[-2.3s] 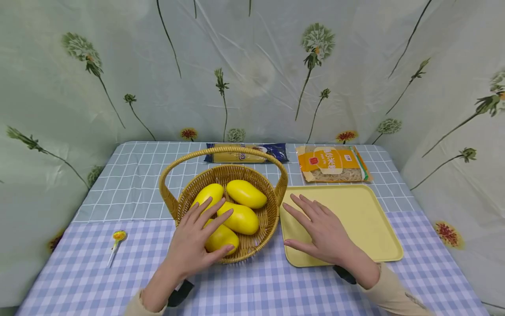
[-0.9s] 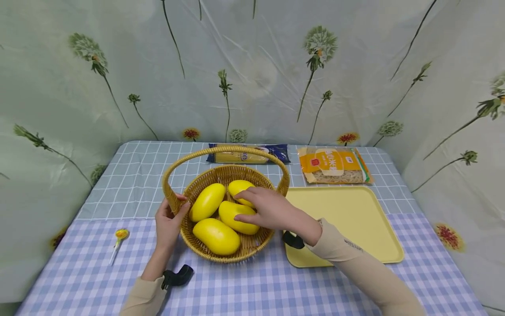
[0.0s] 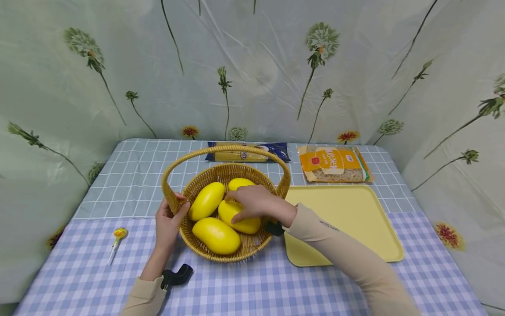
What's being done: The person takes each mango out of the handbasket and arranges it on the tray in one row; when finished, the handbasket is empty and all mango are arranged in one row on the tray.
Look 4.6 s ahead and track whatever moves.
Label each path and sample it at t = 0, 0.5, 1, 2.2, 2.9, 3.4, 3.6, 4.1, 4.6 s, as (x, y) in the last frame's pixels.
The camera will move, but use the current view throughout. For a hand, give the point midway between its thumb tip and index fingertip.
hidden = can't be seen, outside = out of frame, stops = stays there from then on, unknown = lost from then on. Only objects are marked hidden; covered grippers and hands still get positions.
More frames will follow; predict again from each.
yellow mango: (239, 217) (239, 218) (239, 218) (243, 219) (238, 214) (235, 207) (236, 205) (245, 208) (273, 213)
right hand: (226, 213) (225, 214) (225, 214) (229, 216) (226, 211) (225, 203) (226, 200) (239, 204) (273, 209)

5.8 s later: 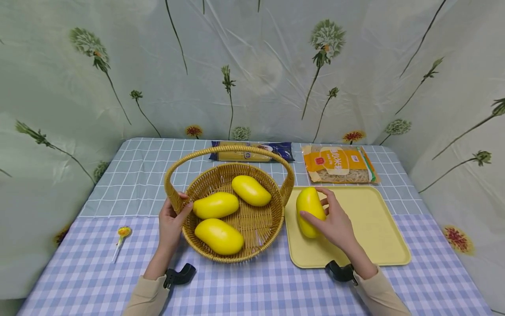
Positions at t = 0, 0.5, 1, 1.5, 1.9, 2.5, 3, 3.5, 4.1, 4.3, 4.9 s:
yellow mango: (310, 212) (307, 219) stops
right hand: (308, 202) (304, 206) (303, 208) (305, 210) (309, 208) (308, 207) (272, 218) (237, 227) (215, 227) (212, 228) (208, 231)

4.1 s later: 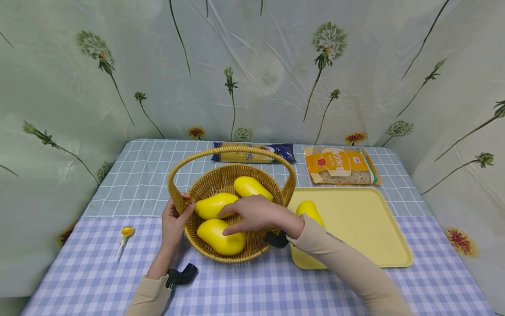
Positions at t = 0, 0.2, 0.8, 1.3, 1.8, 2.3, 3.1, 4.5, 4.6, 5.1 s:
yellow mango: (221, 237) (221, 237) (221, 238) (221, 238) (224, 239) (227, 238) (232, 235) (242, 216) (245, 215) (268, 212)
right hand: (217, 227) (215, 228) (210, 231) (208, 233) (209, 234) (212, 234) (217, 232) (237, 210) (240, 209) (270, 209)

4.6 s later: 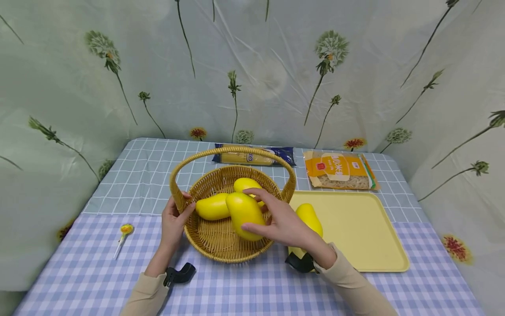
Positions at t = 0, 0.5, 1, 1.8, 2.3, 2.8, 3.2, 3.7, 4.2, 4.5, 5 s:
yellow mango: (245, 216) (268, 213) (306, 209) (339, 211) (336, 220) (335, 223) (334, 225) stops
right hand: (241, 210) (270, 211) (313, 205) (342, 201) (338, 209) (336, 212) (335, 214) (335, 215) (342, 215) (345, 212) (319, 211)

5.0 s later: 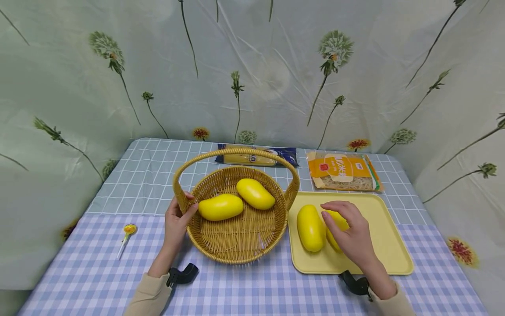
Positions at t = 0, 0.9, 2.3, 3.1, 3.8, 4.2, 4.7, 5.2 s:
yellow mango: (221, 207) (221, 207) (221, 208) (222, 209) (227, 219) (230, 220) (233, 217) (237, 212)
right hand: (322, 213) (236, 208) (210, 206) (210, 208) (215, 219) (217, 220) (221, 215) (227, 210)

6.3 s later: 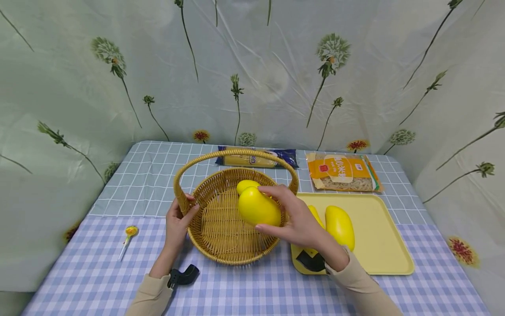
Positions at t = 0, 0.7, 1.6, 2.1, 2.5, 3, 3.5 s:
yellow mango: (260, 209) (313, 202) (360, 200) (369, 205) (364, 215) (364, 221) (365, 225)
right hand: (256, 210) (317, 201) (363, 195) (372, 197) (366, 205) (365, 212) (366, 215)

